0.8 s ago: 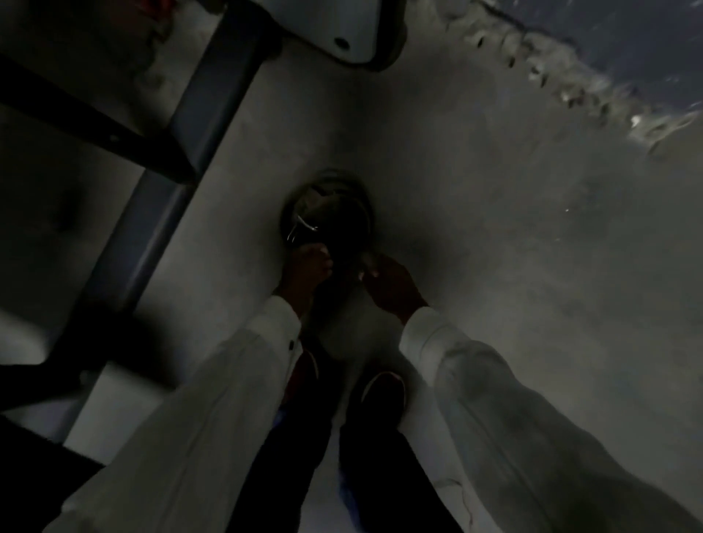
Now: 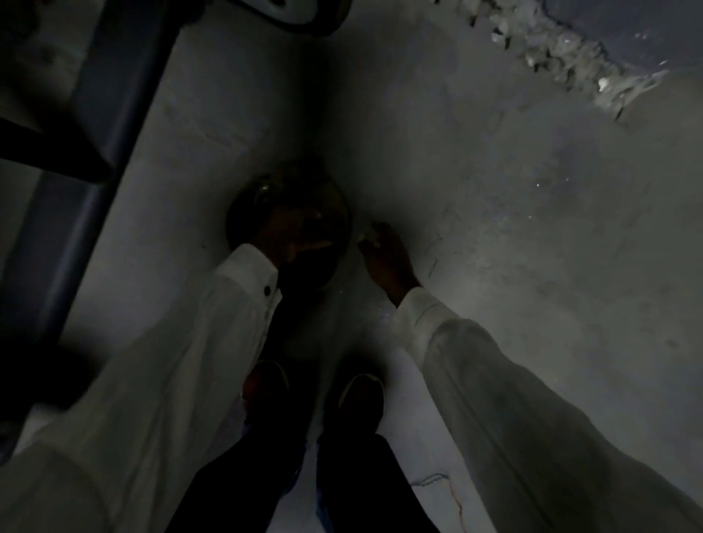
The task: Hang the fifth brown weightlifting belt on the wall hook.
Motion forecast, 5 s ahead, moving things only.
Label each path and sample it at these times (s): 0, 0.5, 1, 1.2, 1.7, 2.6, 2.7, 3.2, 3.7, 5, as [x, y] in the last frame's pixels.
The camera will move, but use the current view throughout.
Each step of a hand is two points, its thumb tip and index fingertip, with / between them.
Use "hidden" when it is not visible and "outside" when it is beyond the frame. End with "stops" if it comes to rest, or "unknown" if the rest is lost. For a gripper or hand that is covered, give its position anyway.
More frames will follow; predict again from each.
brown leather weightlifting belt: [305, 224] [396, 258] hidden hidden hidden hidden hidden hidden hidden hidden

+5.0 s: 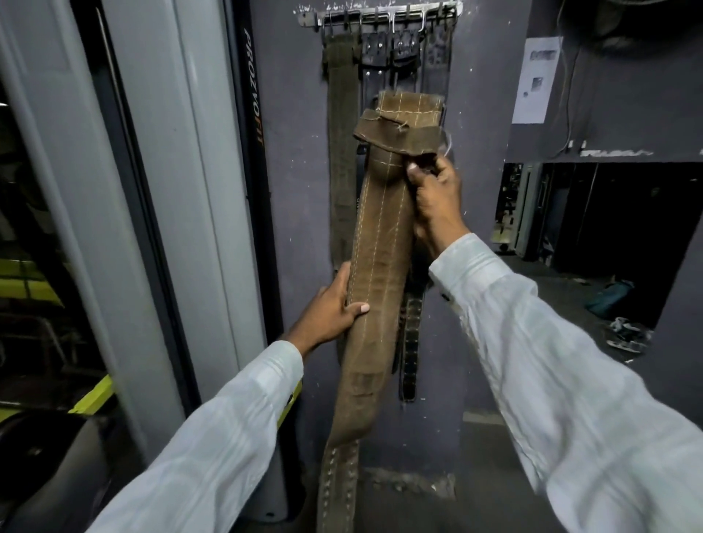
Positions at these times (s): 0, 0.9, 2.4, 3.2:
brown leather weightlifting belt: [373, 313] [386, 341] [332, 169] [321, 148]
left hand: [372, 304]/[365, 265] [366, 171]/[367, 182] [315, 63]/[307, 54] [307, 38]/[308, 39]
right hand: [406, 172]/[410, 156] [402, 218]/[381, 202] [333, 68]/[345, 50] [328, 37]/[330, 33]

